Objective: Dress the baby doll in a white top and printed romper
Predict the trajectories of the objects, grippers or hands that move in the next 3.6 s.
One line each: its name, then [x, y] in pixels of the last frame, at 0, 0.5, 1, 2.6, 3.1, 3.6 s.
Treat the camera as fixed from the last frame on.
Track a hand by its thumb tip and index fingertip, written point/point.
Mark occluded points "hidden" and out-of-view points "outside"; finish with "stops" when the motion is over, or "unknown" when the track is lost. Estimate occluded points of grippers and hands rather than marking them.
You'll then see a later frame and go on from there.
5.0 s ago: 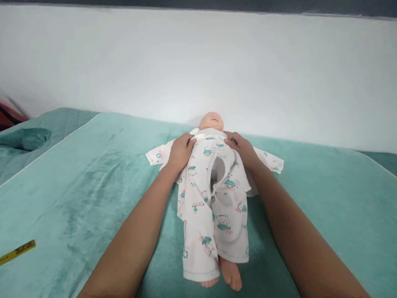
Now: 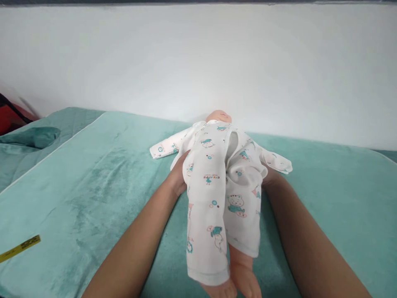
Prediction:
baby doll: [220, 170] [225, 170] [219, 169] [212, 170] [217, 170] [217, 170]
printed romper pants: [222, 195] [231, 199] [222, 194] [215, 187] [226, 192] [218, 192]
left hand: [205, 156]/[206, 154] [201, 153]/[199, 155] [198, 154]/[196, 147] [187, 148]/[193, 143] [186, 162]/[193, 160] [186, 163]/[192, 161]

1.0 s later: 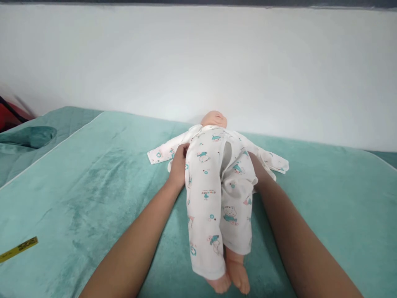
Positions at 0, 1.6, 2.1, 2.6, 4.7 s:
printed romper pants: [220, 195] [214, 187] [225, 191] [217, 190] [216, 203]
left hand: [196, 154]/[194, 147] [185, 148]/[191, 143] [184, 163]/[191, 161] stops

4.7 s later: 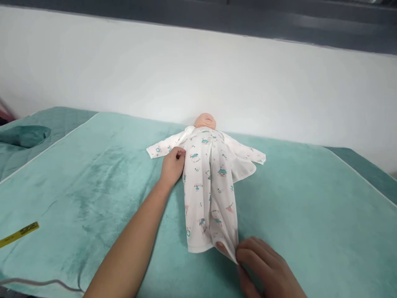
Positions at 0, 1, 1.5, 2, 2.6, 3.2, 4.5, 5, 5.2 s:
white buttoned baby top: [207, 137] [207, 137] [207, 137] [207, 137] [209, 145] [208, 146] [211, 152] stops
printed romper pants: [210, 189] [217, 185] [219, 186] [220, 189] [219, 192] [219, 192] [219, 192] [220, 207] [217, 205]
left hand: [183, 155]/[187, 155] [195, 169]/[200, 164] [193, 168]/[194, 168] [188, 182]/[196, 188] [173, 156]/[178, 153] [172, 160]/[166, 160] [192, 152]/[187, 162] [216, 262]/[218, 236] [213, 248]/[213, 232]

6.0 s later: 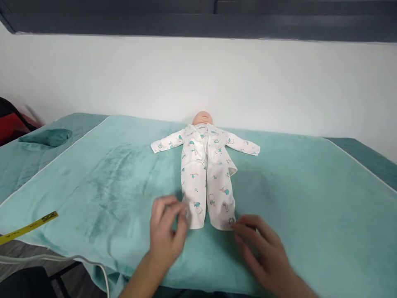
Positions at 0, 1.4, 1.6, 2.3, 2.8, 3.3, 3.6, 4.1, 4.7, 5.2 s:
left hand: [181, 211]/[188, 205] [195, 119]/[199, 117] [197, 119]/[202, 119] [199, 123]/[201, 121] [199, 124]/[202, 121] [199, 123]/[202, 121] [199, 122]/[201, 120] [199, 123]/[202, 121] [200, 123]/[202, 122] [204, 123]/[200, 123]
right hand: [240, 236]/[230, 228] [210, 126]/[218, 133] [209, 125]/[212, 129] [204, 122]/[203, 123] [205, 121]/[204, 122] [203, 126]/[202, 124] [203, 126]/[203, 125] [204, 126]/[203, 125] [203, 127]/[200, 127] [205, 123]/[206, 123]

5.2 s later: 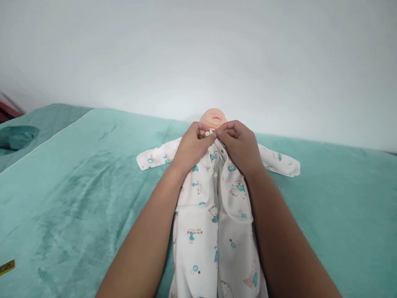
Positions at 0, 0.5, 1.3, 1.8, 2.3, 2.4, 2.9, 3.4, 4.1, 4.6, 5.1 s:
left hand: [217, 134]/[211, 133] [218, 138]/[216, 134] [218, 135]/[213, 132] [210, 140]/[209, 127] [212, 139]/[207, 128] [212, 138]/[209, 129] [204, 136]/[215, 131] [207, 158]/[210, 155] [213, 149]/[216, 159] [216, 152]/[215, 156] [216, 153]/[214, 159]
right hand: [218, 133]/[220, 133] [220, 139]/[219, 130] [219, 139]/[215, 133] [218, 141]/[214, 132] [218, 139]/[216, 132] [218, 139]/[216, 132] [229, 135]/[225, 129] [215, 162]/[220, 163] [221, 155]/[222, 154] [218, 158]/[219, 154] [215, 161]/[218, 155]

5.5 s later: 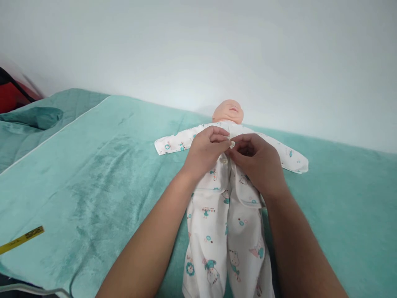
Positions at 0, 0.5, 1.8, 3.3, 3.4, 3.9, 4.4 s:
left hand: [232, 143]/[230, 137] [230, 144]/[229, 136] [230, 144]/[230, 139] [233, 164]/[232, 165] [233, 164]/[231, 167] [240, 161]/[233, 166] [240, 161]/[231, 164]
right hand: [229, 151]/[231, 144] [238, 142]/[238, 142] [237, 146]/[234, 147] [240, 171]/[247, 182] [240, 166]/[243, 176] [237, 160]/[238, 170] [238, 160]/[235, 175]

